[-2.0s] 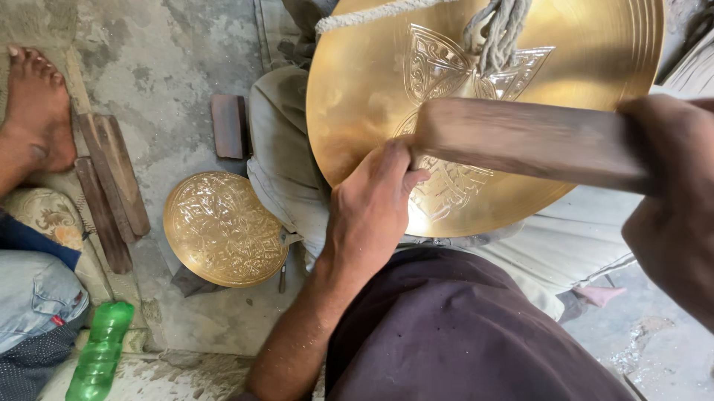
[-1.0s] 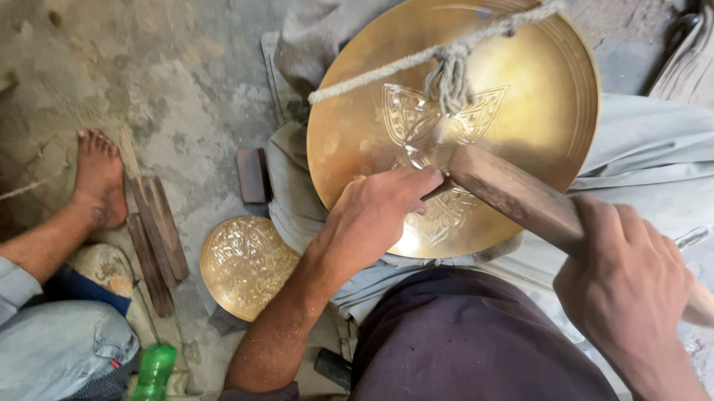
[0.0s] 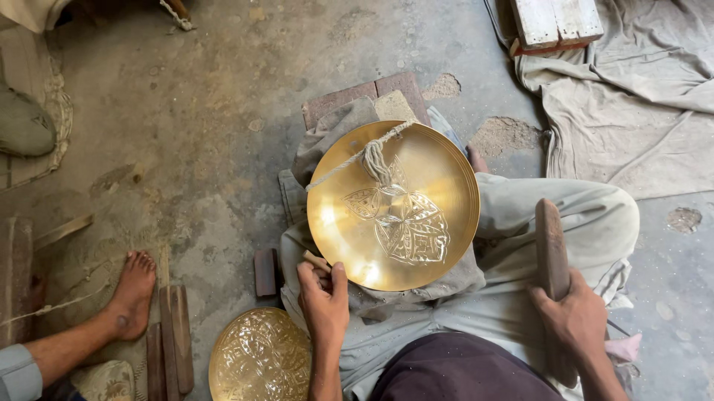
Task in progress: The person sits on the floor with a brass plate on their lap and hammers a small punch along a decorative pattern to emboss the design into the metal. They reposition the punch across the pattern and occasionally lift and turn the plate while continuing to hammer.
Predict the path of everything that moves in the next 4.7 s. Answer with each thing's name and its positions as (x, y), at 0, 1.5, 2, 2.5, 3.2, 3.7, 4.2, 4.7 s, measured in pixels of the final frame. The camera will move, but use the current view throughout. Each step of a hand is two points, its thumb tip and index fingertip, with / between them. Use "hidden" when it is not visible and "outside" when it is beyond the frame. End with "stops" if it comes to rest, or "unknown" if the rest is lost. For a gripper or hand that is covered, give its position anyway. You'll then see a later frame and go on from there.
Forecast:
wooden mallet stick: (554, 287) (548, 286) (523, 303) (552, 300) (573, 295) (521, 323) (531, 297) (589, 250)
small metal punch: (318, 263) (439, 242) (444, 254) (442, 248) (440, 246) (444, 266) (441, 255) (370, 245)
left hand: (340, 265)/(327, 271) (423, 247)/(444, 235) (433, 248)/(446, 247) (430, 253)/(445, 242) (425, 251)/(446, 243) (432, 254)/(442, 260) (425, 251)/(441, 252) (387, 241)/(377, 243)
right hand: (530, 286)/(558, 273) (524, 309)/(551, 275) (534, 322)/(551, 297) (541, 329)/(560, 292) (529, 316)/(567, 280) (530, 353)/(560, 320) (523, 325)/(541, 288) (550, 291)/(586, 271)

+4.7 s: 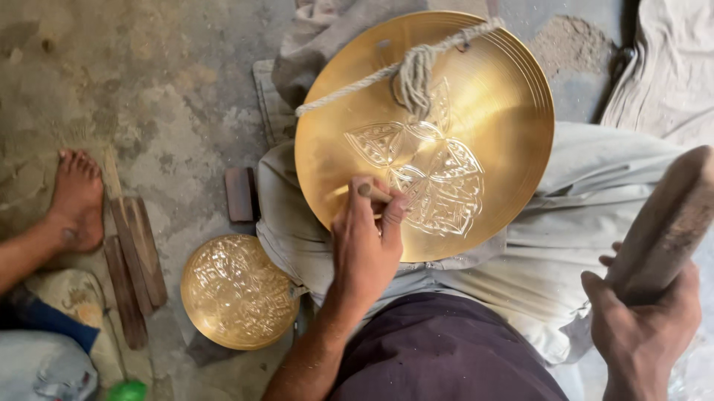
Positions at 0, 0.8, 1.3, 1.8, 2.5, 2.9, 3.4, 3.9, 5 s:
wooden mallet stick: (660, 234) (501, 158) (646, 178) (543, 129) (498, 170) (503, 133) (475, 165) (461, 168) (457, 169)
small metal punch: (379, 196) (429, 190) (459, 186) (415, 186) (397, 194) (387, 199) hidden hidden hidden
left hand: (404, 194)/(389, 193) (421, 198)/(397, 189) (430, 190)/(455, 175) (424, 199)/(413, 179) (400, 213)/(387, 199) (407, 201)/(386, 190) (409, 204)/(392, 196) (410, 206)/(391, 194) (411, 208)/(393, 203)
right hand: (589, 272)/(642, 256) (589, 141)/(542, 99) (612, 206)/(630, 175) (600, 160)/(564, 133) (551, 149)/(513, 113) (549, 128)/(508, 99) (551, 136)/(501, 100) (554, 133)/(506, 98) (538, 129)/(490, 92)

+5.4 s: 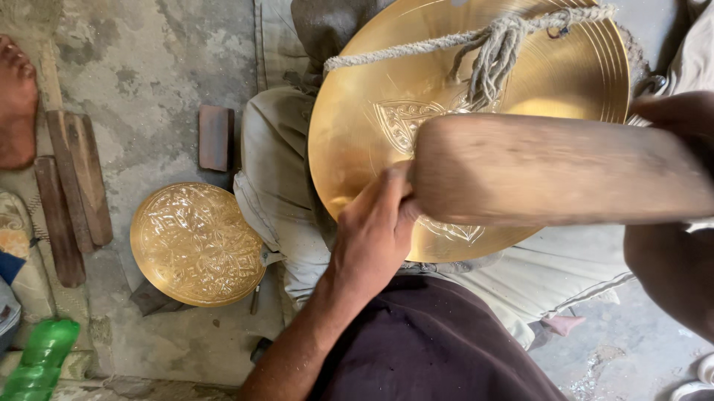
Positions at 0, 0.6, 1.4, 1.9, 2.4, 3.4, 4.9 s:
wooden mallet stick: (569, 169) (588, 163) (642, 222) (624, 199) (591, 211) (584, 249) (605, 175)
small metal punch: hidden (441, 181) (442, 160) (440, 168) (448, 176) (464, 174) (433, 176)
left hand: (423, 199)/(416, 174) (445, 205)/(447, 174) (451, 189)/(450, 153) (449, 189)/(441, 162) (451, 195)/(459, 169) (457, 197)/(473, 163) (447, 192)/(434, 173)
right hand: (610, 180)/(609, 134) (620, 192)/(624, 157) (594, 256)/(649, 228) (618, 198)/(606, 153) (589, 222)/(622, 184) (571, 266)/(612, 238) (636, 215)/(655, 163)

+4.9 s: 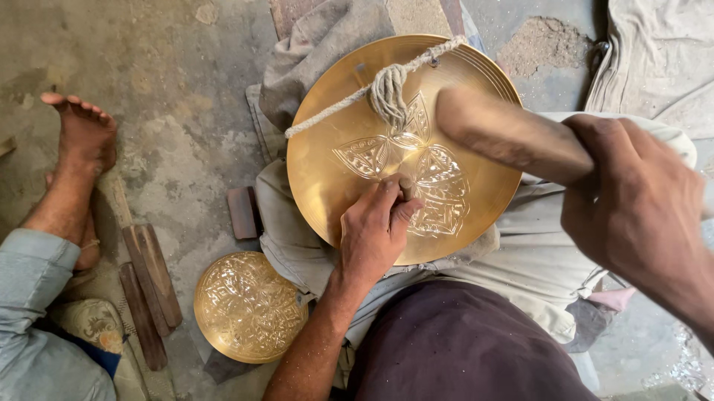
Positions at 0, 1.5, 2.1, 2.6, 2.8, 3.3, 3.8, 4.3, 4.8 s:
wooden mallet stick: (541, 145) (517, 167) (514, 164) (514, 163) (509, 159) (512, 173) (504, 173) (559, 219) (564, 233)
small metal punch: (406, 189) (408, 199) (408, 198) (411, 199) (409, 199) (408, 205) (405, 204) (412, 193) (453, 213)
left hand: (421, 199)/(407, 187) (423, 204)/(409, 189) (423, 205)/(409, 190) (424, 209)/(410, 197) (422, 208)/(409, 194) (423, 210)/(410, 196) (421, 209)/(410, 195) (426, 208)/(417, 192) (440, 227)/(456, 200)
right hand: (582, 169)/(574, 122) (572, 168)/(542, 132) (584, 171)/(551, 137) (565, 162)/(543, 127) (565, 163)/(556, 114) (566, 172)/(540, 141) (562, 182)/(540, 140) (589, 242)/(582, 197) (563, 260)/(590, 230)

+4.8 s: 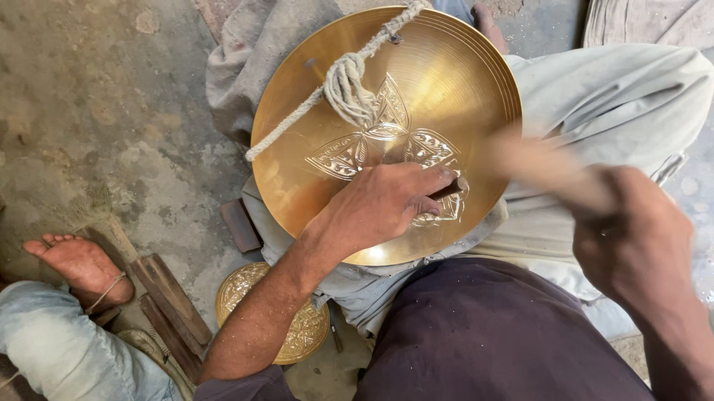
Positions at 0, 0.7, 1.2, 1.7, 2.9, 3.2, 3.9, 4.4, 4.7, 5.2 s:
large brass plate with rope: (386, 136) (386, 136) (386, 136) (386, 136) (375, 143) (373, 141) stops
wooden mallet stick: (575, 184) (592, 195) (561, 200) (579, 189) (622, 176) (545, 207) (523, 149) (551, 175) (579, 122) (472, 108)
small metal punch: (448, 188) (453, 193) (450, 193) (439, 174) (295, 189) (301, 197) (298, 240) (348, 195) (366, 194) (383, 189)
left hand: (438, 205)/(449, 174) (435, 207)/(457, 180) (434, 206)/(455, 181) (436, 190)/(445, 162) (319, 189)/(305, 178) (326, 193)/(310, 188) (324, 230)/(311, 233) (376, 197)/(359, 187) (396, 191)/(377, 188) (409, 186)/(393, 191)
right hand: (578, 213)/(604, 176) (574, 218)/(585, 188) (570, 220)/(582, 197) (584, 209)/(592, 174) (584, 179)/(609, 172) (531, 236)/(536, 175) (504, 208)/(495, 136) (571, 213)/(556, 160) (608, 180)/(645, 108) (563, 111)/(523, 46)

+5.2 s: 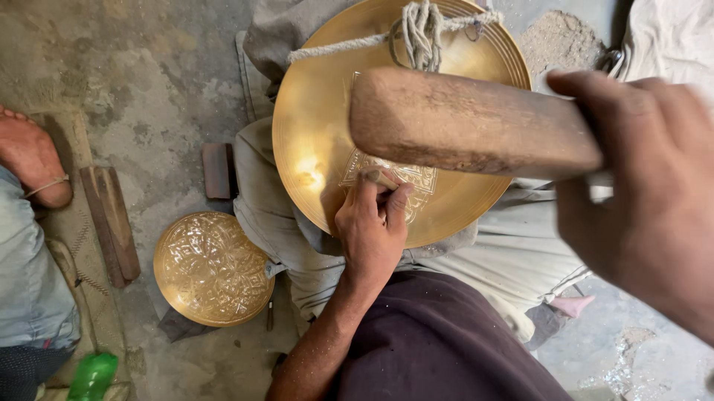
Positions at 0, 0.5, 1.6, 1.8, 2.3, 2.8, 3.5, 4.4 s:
wooden mallet stick: (502, 128) (451, 125) (610, 135) (578, 147) (603, 154) (573, 114) (557, 94) (451, 175)
small metal punch: (385, 180) (385, 183) (416, 174) (414, 167) (420, 178) (402, 167) (410, 165) hidden
left hand: (409, 186)/(393, 185) (412, 188)/(395, 190) (430, 186)/(413, 177) (429, 187)/(416, 171) (433, 188)/(419, 178) (420, 177)/(403, 154) (423, 178)/(412, 167) (416, 207)/(406, 231)
right hand: (576, 158)/(569, 86) (551, 141)/(508, 98) (610, 130)/(582, 87) (609, 146)/(588, 104) (614, 148)/(592, 114) (629, 137)/(628, 86) (599, 128)/(584, 85) (528, 162)/(490, 118)

